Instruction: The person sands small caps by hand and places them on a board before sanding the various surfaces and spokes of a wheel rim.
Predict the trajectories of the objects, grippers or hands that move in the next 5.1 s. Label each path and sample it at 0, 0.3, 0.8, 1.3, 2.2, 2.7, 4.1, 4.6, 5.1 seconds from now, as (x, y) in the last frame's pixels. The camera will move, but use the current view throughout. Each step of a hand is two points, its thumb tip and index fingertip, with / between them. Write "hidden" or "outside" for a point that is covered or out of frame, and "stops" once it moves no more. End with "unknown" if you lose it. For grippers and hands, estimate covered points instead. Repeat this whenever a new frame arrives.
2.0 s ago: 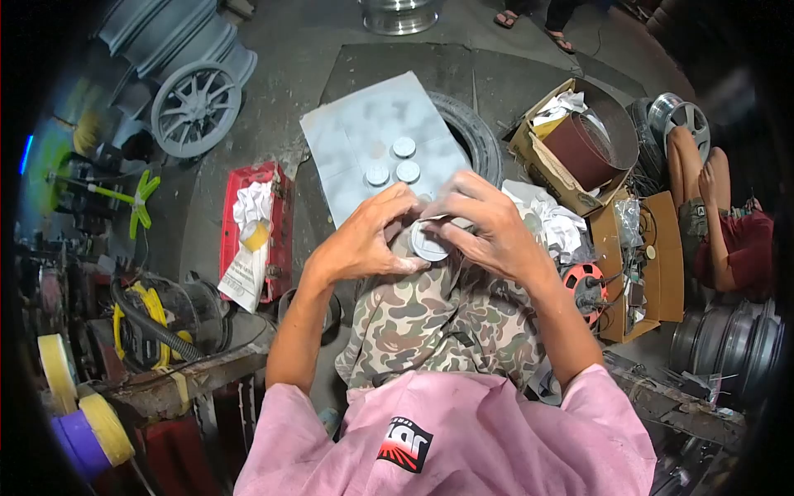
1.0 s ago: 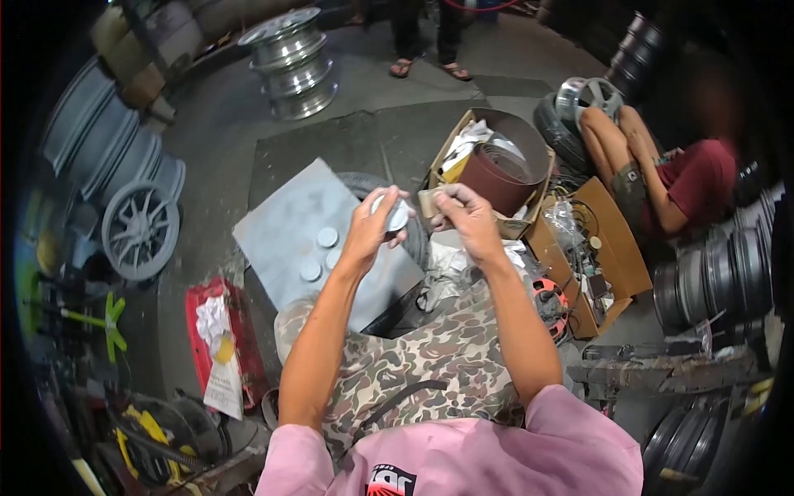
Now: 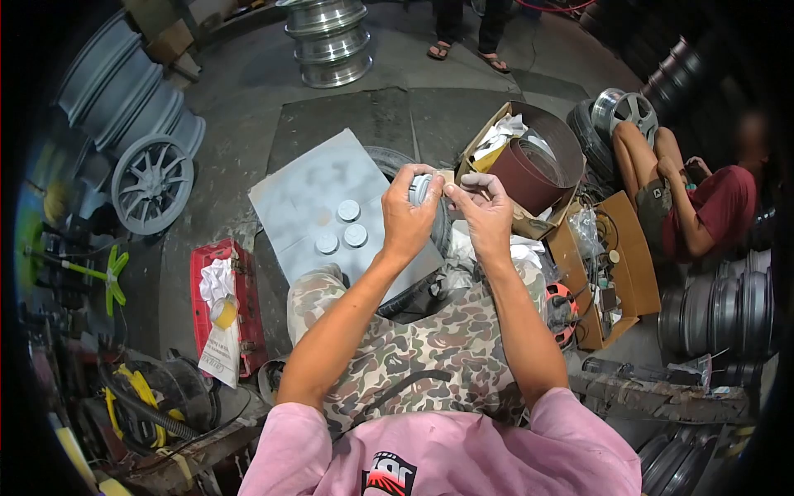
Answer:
small round gray cap: (422, 190) (417, 184) (418, 189) (417, 180) (412, 174) (416, 179) (424, 190) (424, 190) (403, 172)
small piece of sandpaper: (452, 181) (459, 184) (461, 189) (450, 187) (429, 200) (443, 185) (442, 197) (459, 168) (449, 187)
left hand: (440, 178)/(434, 176) (441, 173)/(438, 174) (447, 183)/(444, 189) (405, 154)/(434, 170) (394, 148)/(413, 158) (402, 155)/(423, 167) (416, 163)/(435, 175) (417, 163)/(435, 182) (388, 152)/(408, 161)
right hand: (451, 188)/(460, 177) (459, 186)/(458, 184) (457, 191)/(446, 193) (432, 199)/(432, 172) (414, 213)/(410, 184) (429, 198)/(429, 172) (419, 212)/(413, 184) (460, 181)/(457, 162) (450, 205)/(449, 184)

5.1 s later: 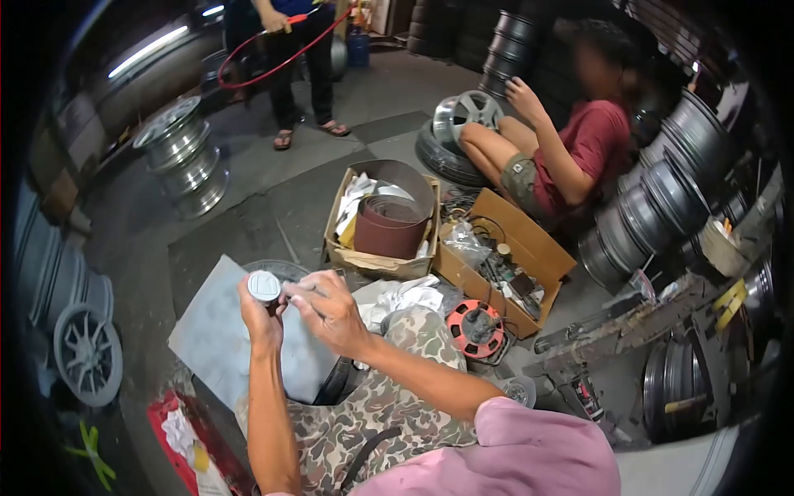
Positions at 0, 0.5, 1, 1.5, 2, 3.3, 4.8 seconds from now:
small round gray cap: (263, 286) (262, 283) (278, 280) (295, 280) (291, 279) (239, 286) (253, 285)
small piece of sandpaper: (293, 289) (320, 274) (328, 268) (311, 278) (294, 288) (324, 307) (307, 310)
left hand: (246, 275)/(263, 276) (242, 273)/(261, 276) (280, 266)/(281, 266) (277, 268)/(299, 269) (270, 268)/(291, 268) (245, 273)/(243, 272) (231, 272)/(254, 271)
right hand: (300, 302)/(292, 286) (319, 283)/(312, 277) (327, 272)/(323, 271) (303, 297)/(300, 286) (292, 300)/(287, 287) (321, 313)/(326, 314) (299, 320)/(303, 317)

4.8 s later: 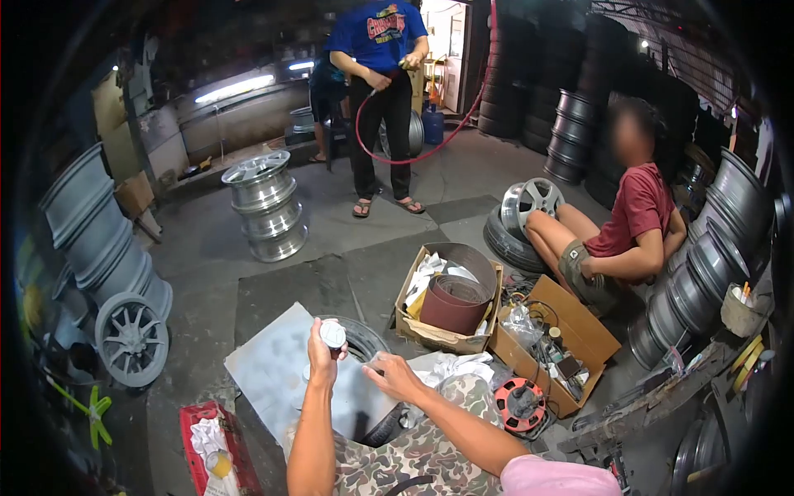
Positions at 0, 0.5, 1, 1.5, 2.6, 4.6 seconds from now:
small round gray cap: (331, 334) (353, 335) (346, 335) (369, 338) (273, 390) (388, 326)
small piece of sandpaper: (375, 363) (370, 327) (397, 342) (397, 319) (477, 356) hidden
white cloth rag: (453, 368) (453, 368) (453, 368) (453, 368) (453, 368) (592, 339)
left hand: (314, 319)/(334, 323) (339, 322)/(355, 324) (326, 315)/(341, 329) (347, 311)/(372, 324) (297, 387)/(276, 392) (376, 307)/(396, 317)
right hand: (366, 370)/(369, 369) (363, 343)/(359, 330) (390, 349)/(387, 344) (391, 331)/(395, 315) (467, 355)/(465, 353) (567, 377)/(578, 371)

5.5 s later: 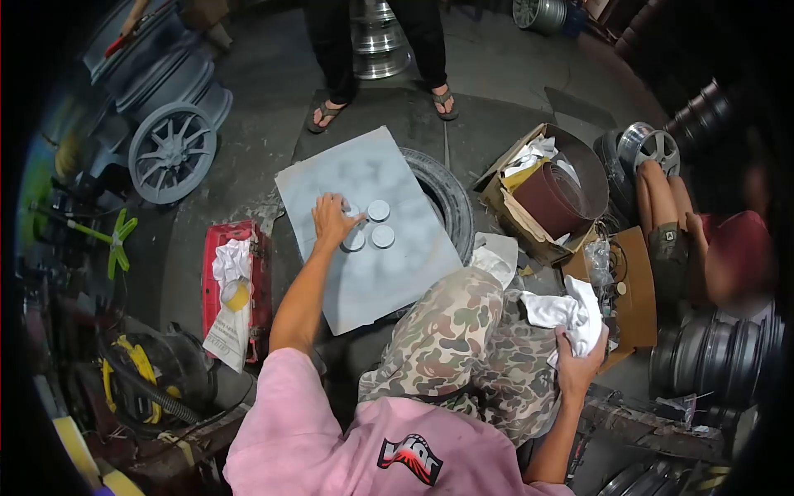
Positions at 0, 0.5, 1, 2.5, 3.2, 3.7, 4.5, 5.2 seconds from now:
small round gray cap: (378, 210) (394, 173) (523, 163) hidden hidden (393, 207) stops
small round gray cap: (354, 239) (354, 239) (354, 239) (354, 239) (354, 239) (354, 239) (475, 185) (540, 194)
small round gray cap: (382, 236) (382, 236) (382, 236) (398, 209) (463, 176) (406, 241) stops
white cloth rag: (568, 312) (579, 314) (503, 286) (563, 302) (559, 310) (574, 310) (737, 416) (494, 291)
left hand: (365, 216)/(347, 209) (408, 190)/(392, 168) (508, 186)/(513, 138) (412, 223)/(391, 202) (471, 201)/(466, 163) (391, 247)/(369, 227) (477, 202)/(470, 163) (535, 212)/(541, 170)
right hand: (563, 331)/(590, 319) (579, 325)/(606, 320) (544, 313)/(545, 291) (563, 318)/(586, 301) (563, 326)/(574, 302) (581, 317)/(600, 311) (725, 366)/(736, 365) (526, 323)/(536, 302)

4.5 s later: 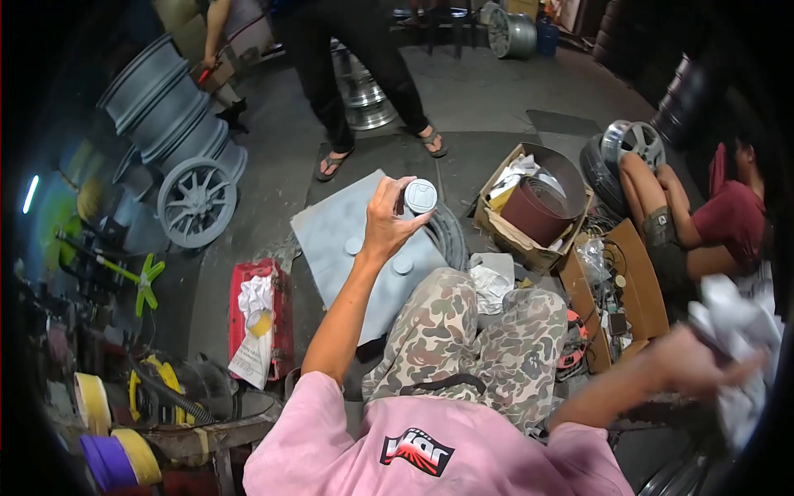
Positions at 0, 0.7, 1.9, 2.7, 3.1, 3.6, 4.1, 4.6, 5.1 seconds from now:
small round gray cap: (354, 247) (354, 247) (354, 247) (354, 247) (360, 245) (361, 239) (328, 217) (272, 169) (304, 109)
small round gray cap: (388, 236) (388, 236) (388, 236) (388, 236) (391, 235) (392, 230) (360, 203) (310, 147) (327, 102)
small round gray cap: (421, 196) (473, 192) (356, 273) (376, 269) (380, 267) (380, 262) (352, 233) (298, 187) (302, 150)
small round gray cap: (402, 264) (402, 264) (402, 264) (402, 264) (408, 261) (409, 256) (383, 227) (340, 167) (349, 120)
white cloth rag: (737, 347) (458, 288) (560, 277) (560, 271) (555, 274) (571, 289) (573, 286) (528, 259) (492, 279)
gray paint-sprayed board: (366, 252) (366, 252) (366, 252) (368, 255) (370, 254) (370, 252) (343, 235) (304, 199) (312, 170)
left hand: (429, 210)/(415, 180) (473, 208)/(467, 172) (367, 260)/(346, 249) (320, 285)/(322, 291) (327, 281)/(329, 285) (332, 289)/(328, 274) (301, 273)/(298, 254) (244, 257)/(244, 237) (247, 224)/(255, 211)
right hand: (706, 301)/(722, 298) (498, 312)/(504, 291) (553, 276)/(572, 267) (557, 277)/(574, 266) (556, 279)/(573, 270) (576, 293)/(592, 287) (577, 294)/(591, 288) (545, 262)/(553, 250) (505, 285)/(509, 276)

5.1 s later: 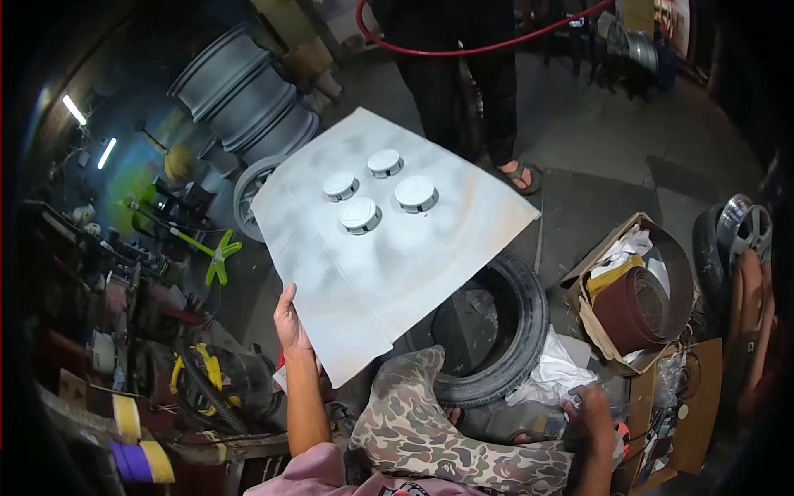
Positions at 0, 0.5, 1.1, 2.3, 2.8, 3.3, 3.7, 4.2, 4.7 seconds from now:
small round gray cap: (340, 186) (266, 133) (170, 55) (137, 24) (181, 40) (194, 59) (205, 65) (206, 65) hidden
small round gray cap: (385, 162) (316, 95) (216, 3) outside (198, 23) (202, 46) (209, 52) (210, 54) hidden
small round gray cap: (359, 215) (289, 169) (184, 67) (148, 11) (191, 33) (206, 49) (219, 55) (223, 52) hidden
small round gray cap: (416, 193) (346, 106) outside outside (213, 11) (216, 33) (225, 39) (225, 41) hidden
gray paint-sprayed board: (375, 233) (312, 201) (210, 104) (144, 40) (194, 48) (207, 57) (211, 63) (203, 66) (203, 66)
left hand: (290, 287)/(303, 271) (202, 264)/(219, 248) (86, 190)/(108, 166) unknown
right hand: (564, 405)/(574, 394) (526, 435)/(531, 434) (588, 485)/(586, 484) (583, 409)/(577, 413) (543, 262)/(548, 285) (413, 98)/(420, 115) (401, 103)/(411, 108) (377, 89)/(381, 95) (253, 154)/(255, 155)

